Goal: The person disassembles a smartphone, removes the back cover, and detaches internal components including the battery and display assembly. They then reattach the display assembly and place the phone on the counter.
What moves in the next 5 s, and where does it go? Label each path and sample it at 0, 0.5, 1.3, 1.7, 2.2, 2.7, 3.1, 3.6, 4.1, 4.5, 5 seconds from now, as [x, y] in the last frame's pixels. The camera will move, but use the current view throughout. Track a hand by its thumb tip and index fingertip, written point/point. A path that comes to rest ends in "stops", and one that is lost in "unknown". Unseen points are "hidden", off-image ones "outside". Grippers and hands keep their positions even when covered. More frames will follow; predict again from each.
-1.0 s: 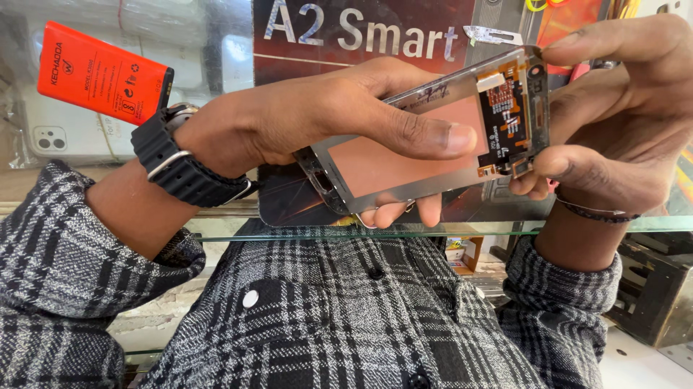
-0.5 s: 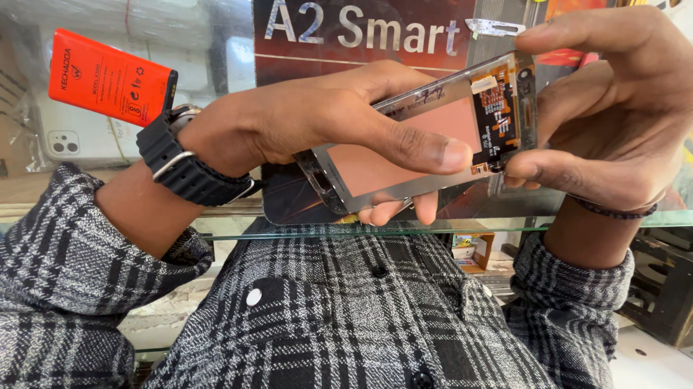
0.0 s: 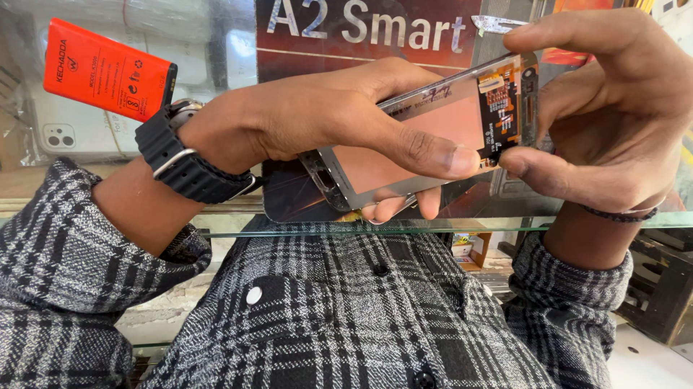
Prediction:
smartphone display assembly with copper backing: [420, 130] [419, 130] [423, 121] [424, 123] [424, 121] [421, 124] [422, 119] [422, 115] [422, 106] [434, 40] [438, 49]
left hand: [468, 168]/[466, 159] [469, 165]/[462, 164] [474, 149]/[469, 142] [470, 151]/[471, 141] [472, 153]/[470, 142] [475, 157]/[475, 143] [479, 152]/[467, 145] [477, 143]/[470, 136] [477, 125]/[457, 142] outside/[478, 40] [472, 27]/[475, 57]
right hand: [511, 148]/[539, 31] [508, 148]/[530, 30] [503, 137]/[550, 12] [504, 141]/[545, 12] [507, 141]/[538, 15] [501, 142]/[530, 14] [502, 131]/[527, 14] [503, 129]/[528, 10] [505, 119]/outside [517, 78]/outside [498, 60]/outside

